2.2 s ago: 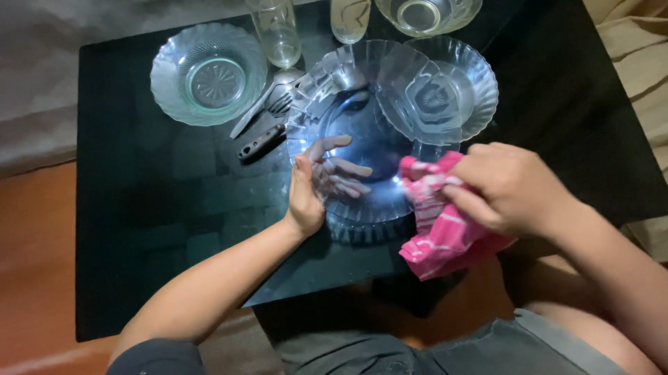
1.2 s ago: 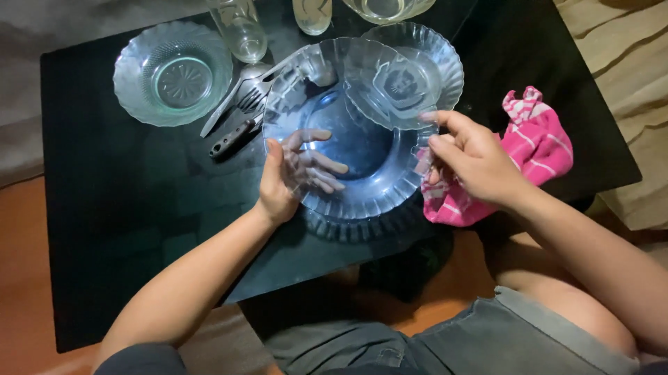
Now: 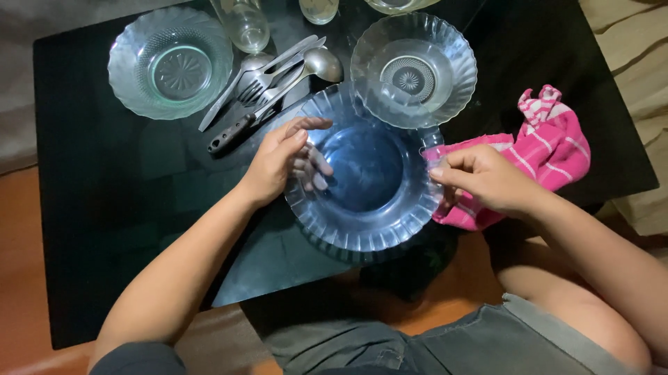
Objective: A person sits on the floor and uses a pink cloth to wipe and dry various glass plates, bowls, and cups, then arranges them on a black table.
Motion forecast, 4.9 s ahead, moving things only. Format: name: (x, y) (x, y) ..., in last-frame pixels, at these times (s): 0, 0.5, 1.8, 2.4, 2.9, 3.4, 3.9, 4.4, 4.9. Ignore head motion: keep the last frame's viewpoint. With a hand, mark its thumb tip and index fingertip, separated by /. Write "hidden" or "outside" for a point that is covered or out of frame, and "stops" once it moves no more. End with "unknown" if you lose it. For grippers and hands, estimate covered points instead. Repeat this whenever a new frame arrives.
blue glass plate: (361, 167) (357, 177) (356, 178) (355, 180) (340, 184) (332, 182) (337, 179) stops
pink striped cloth: (524, 158) (524, 158) (524, 154) (514, 171) (434, 167) (362, 162) (381, 163) (365, 127) (356, 150)
left hand: (306, 128)/(327, 121) (309, 130)/(329, 131) (311, 143)/(294, 159) (312, 160)/(303, 113) (298, 171)/(287, 110) (318, 225)/(294, 124) (318, 232)/(294, 124) (320, 234)/(291, 120) (322, 237)/(293, 119)
right hand: (433, 172)/(437, 189) (428, 192)/(440, 216) (456, 230)/(442, 192) (489, 157)/(476, 159) (438, 124)/(418, 117) (327, 205)/(303, 177) (308, 193)/(302, 169) (315, 165)/(297, 121) (321, 203)/(305, 155)

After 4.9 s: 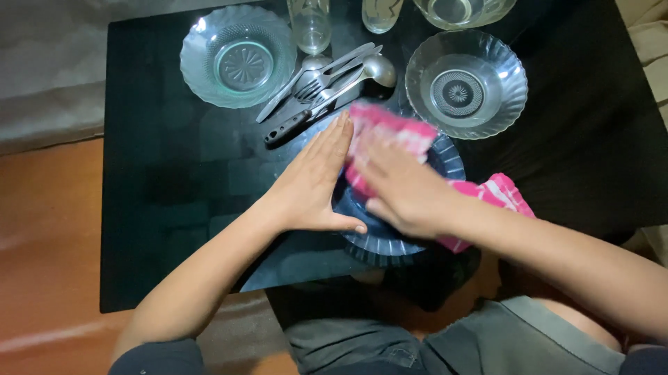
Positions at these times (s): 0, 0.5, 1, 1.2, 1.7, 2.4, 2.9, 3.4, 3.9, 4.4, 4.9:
pink striped cloth: (407, 156) (403, 194) (394, 185) (405, 149) (388, 183) (413, 150) (391, 179) (388, 191) (422, 181) (429, 170) (415, 162)
left hand: (368, 235)/(354, 121) (367, 239)/(355, 123) (362, 252)/(357, 126) (363, 251)/(355, 126) stops
right hand: (367, 203)/(356, 156) (386, 245)/(362, 205) (359, 222)/(336, 186) (375, 190)/(361, 149) (355, 217)/(340, 175) (382, 189)/(370, 140) (353, 208)/(341, 165) (359, 226)/(345, 182) (404, 224)/(387, 175) (405, 205)/(389, 156) (385, 197)/(371, 148)

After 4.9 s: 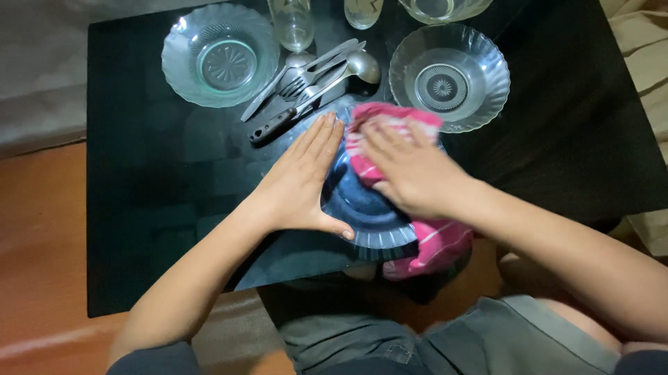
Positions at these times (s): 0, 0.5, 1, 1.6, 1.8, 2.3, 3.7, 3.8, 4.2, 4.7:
pink striped cloth: (402, 156) (375, 175) (377, 184) (381, 184) (382, 167) (371, 175) (405, 173) (416, 179) (495, 205) (576, 81)
left hand: (355, 244)/(344, 124) (353, 246)/(345, 126) (355, 245)/(346, 125) (357, 243)/(346, 126) (355, 242)/(343, 126) (355, 245)/(344, 126) (357, 240)/(346, 126) (357, 240)/(346, 126) (358, 234)/(345, 124) (319, 169)/(304, 126)
right hand: (373, 191)/(358, 143) (346, 211)/(331, 170) (354, 222)/(335, 180) (357, 223)/(341, 177) (352, 205)/(344, 159) (342, 218)/(328, 176) (380, 202)/(362, 165) (392, 197)/(375, 166) (484, 147)/(483, 131) outside

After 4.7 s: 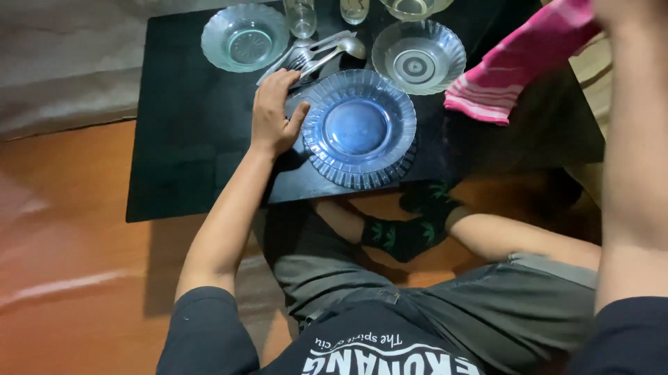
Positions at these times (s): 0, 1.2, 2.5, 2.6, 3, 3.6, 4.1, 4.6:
pink striped cloth: (517, 63) (494, 68) stops
clear drinking glass: (300, 18) (300, 18) (300, 18) (300, 18) (295, 6) outside (451, 91) (481, 111)
drinking glass with HERO lettering: (354, 10) (354, 10) (354, 10) (354, 10) outside outside (512, 97) (541, 119)
left hand: (308, 102)/(300, 75) (400, 27)/(396, 31) (298, 18)/outside (306, 6)/outside outside outside (475, 98)/(463, 41) (499, 120)/(487, 75)
right hand: outside (394, 91)/(384, 53) (388, 19)/outside (375, 0)/outside outside outside (505, 94)/(541, 47) (537, 121)/(578, 79)

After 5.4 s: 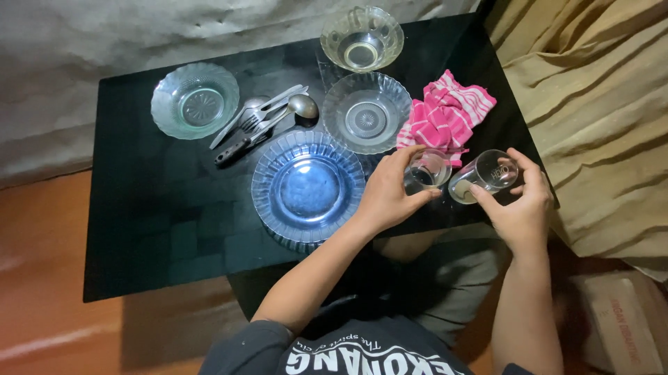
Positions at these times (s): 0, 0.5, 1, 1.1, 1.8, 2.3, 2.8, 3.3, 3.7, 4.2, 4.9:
blue glass plate: (309, 186) (309, 186) (309, 186) (309, 186) (306, 188) (309, 187) (311, 188) (314, 185) (318, 183) (323, 188) (324, 184)
green-tinted glass bowl: (195, 101) (195, 101) (195, 101) (195, 101) (196, 100) (191, 107) (167, 133) (162, 162) (161, 171) stops
bunch of metal cutlery: (263, 122) (263, 122) (263, 122) (263, 122) (263, 122) (263, 122) (263, 122) (263, 122) (263, 122) (269, 118) (271, 145)
left hand: (439, 194)/(424, 149) (439, 198)/(422, 143) (293, 181)/(283, 154) (255, 179)/(247, 158) (223, 136)/(221, 122) (214, 144)/(217, 134) (190, 171)/(194, 159) (187, 203)/(189, 188) (232, 169)/(216, 141) (284, 111)/(271, 94) (287, 144)/(286, 128)
right hand: (475, 189)/(510, 150) (473, 189)/(516, 149) (464, 195)/(477, 180) (414, 211)/(415, 202) (363, 207)/(368, 188) (362, 208)/(362, 191) (365, 208)/(363, 190) (371, 206)/(367, 190) (375, 207)/(371, 189) (382, 214)/(379, 194) (383, 213)/(381, 191)

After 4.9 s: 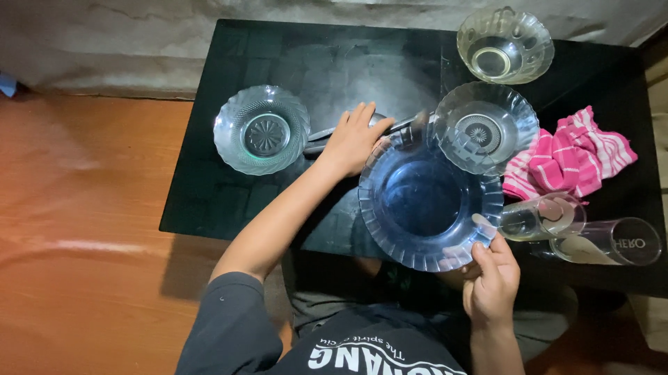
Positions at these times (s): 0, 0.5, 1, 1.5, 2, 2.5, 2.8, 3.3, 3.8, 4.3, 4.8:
blue glass plate: (430, 197) (432, 199) (426, 199) (416, 177) (413, 167) (361, 148) (357, 132) (362, 131) (370, 132) (379, 127) (377, 133)
pink striped cloth: (568, 156) (568, 156) (568, 156) (568, 156) (568, 156) (568, 156) (558, 160) (551, 161) (546, 172) (567, 162) (600, 142)
bunch of metal cutlery: (371, 133) (361, 159) (361, 191) (361, 197) (373, 202) stops
left hand: (389, 138)/(390, 121) (371, 169)/(378, 145) (365, 211)/(369, 183) (365, 216)/(373, 190) (341, 188)/(343, 163) (311, 160)/(317, 134) (314, 143)/(315, 116) (320, 137)/(322, 113) (328, 135)/(333, 112) (339, 130)/(343, 111) (343, 141)/(330, 119)
right hand: (477, 243)/(478, 218) (477, 245)/(478, 220) (475, 243)/(473, 219) (470, 219)/(468, 200) (466, 209)/(465, 193) (472, 234)/(469, 192) (564, 148)/(589, 103) (552, 178)/(566, 129) (551, 173)/(557, 146) (591, 155)/(598, 135) (602, 139)/(623, 105)

